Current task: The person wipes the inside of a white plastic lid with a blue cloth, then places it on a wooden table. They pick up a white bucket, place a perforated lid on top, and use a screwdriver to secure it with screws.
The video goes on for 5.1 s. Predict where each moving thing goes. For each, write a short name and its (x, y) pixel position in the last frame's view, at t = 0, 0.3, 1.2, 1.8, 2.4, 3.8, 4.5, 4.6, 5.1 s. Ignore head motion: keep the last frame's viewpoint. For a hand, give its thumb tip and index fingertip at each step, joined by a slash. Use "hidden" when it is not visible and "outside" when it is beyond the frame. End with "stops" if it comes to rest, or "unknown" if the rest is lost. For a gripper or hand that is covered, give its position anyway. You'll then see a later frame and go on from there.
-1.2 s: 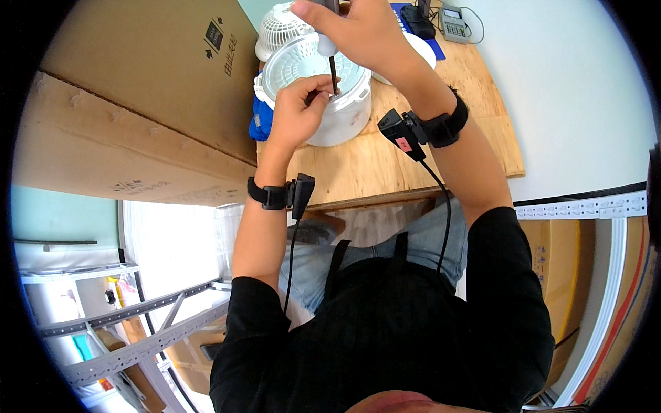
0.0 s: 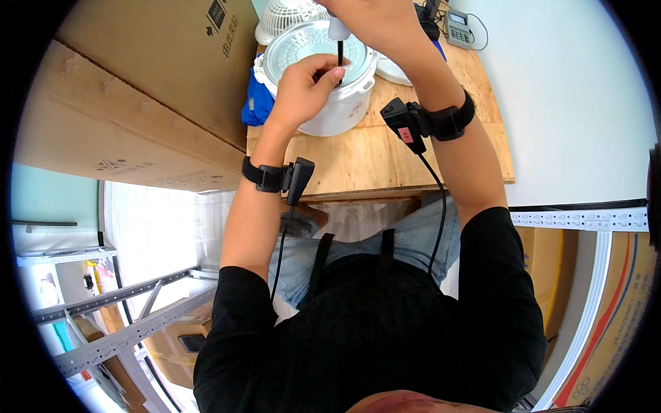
gray-handled screwdriver: (339, 27) (341, 26) (334, 28) (341, 30) (342, 32) (382, 37) (374, 53) (375, 54) (400, 70)
left hand: (345, 72)/(344, 70) (342, 72)/(340, 74) (347, 73)/(343, 75) (347, 73)/(338, 79) (345, 78)/(340, 76) (330, 117)/(328, 93) (288, 126)/(293, 100) (290, 126)/(295, 100) (349, 132)/(354, 115)
right hand: outside outside (312, 3)/outside outside outside (361, 40)/(371, 31) (362, 63)/(367, 47) (363, 63)/(369, 47) (372, 58)/(380, 51)

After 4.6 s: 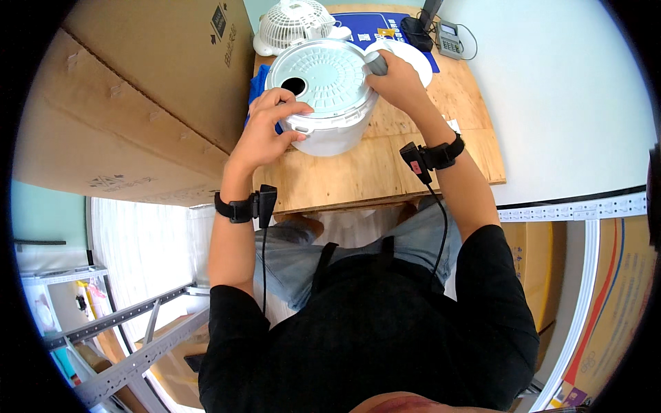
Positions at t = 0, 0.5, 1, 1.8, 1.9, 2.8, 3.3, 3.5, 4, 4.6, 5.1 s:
gray-handled screwdriver: (379, 67) (404, 84) (451, 99) (426, 85) (413, 84) (381, 77) (344, 41) (341, 50) (343, 53) (329, 52) (336, 50)
small screw: hidden hidden hidden hidden hidden (330, 148) (325, 101) (326, 109) (329, 111) hidden hidden
left hand: (301, 139)/(308, 113) (362, 145)/(368, 129) (398, 130)/(396, 125) (369, 150)/(372, 146) (355, 158)/(357, 153) (330, 148)/(329, 135) (317, 106)/(318, 91) (322, 110)/(320, 95) (329, 103)/(326, 96) (329, 100)/(330, 94) (332, 91)/(333, 90)
right hand: (368, 76)/(373, 61) (379, 72)/(384, 64) (438, 79)/(435, 70) (417, 56)/(415, 56) (403, 50)/(403, 38) (382, 22)/(390, 18) outside outside outside (301, 15)/outside (321, 18)/outside

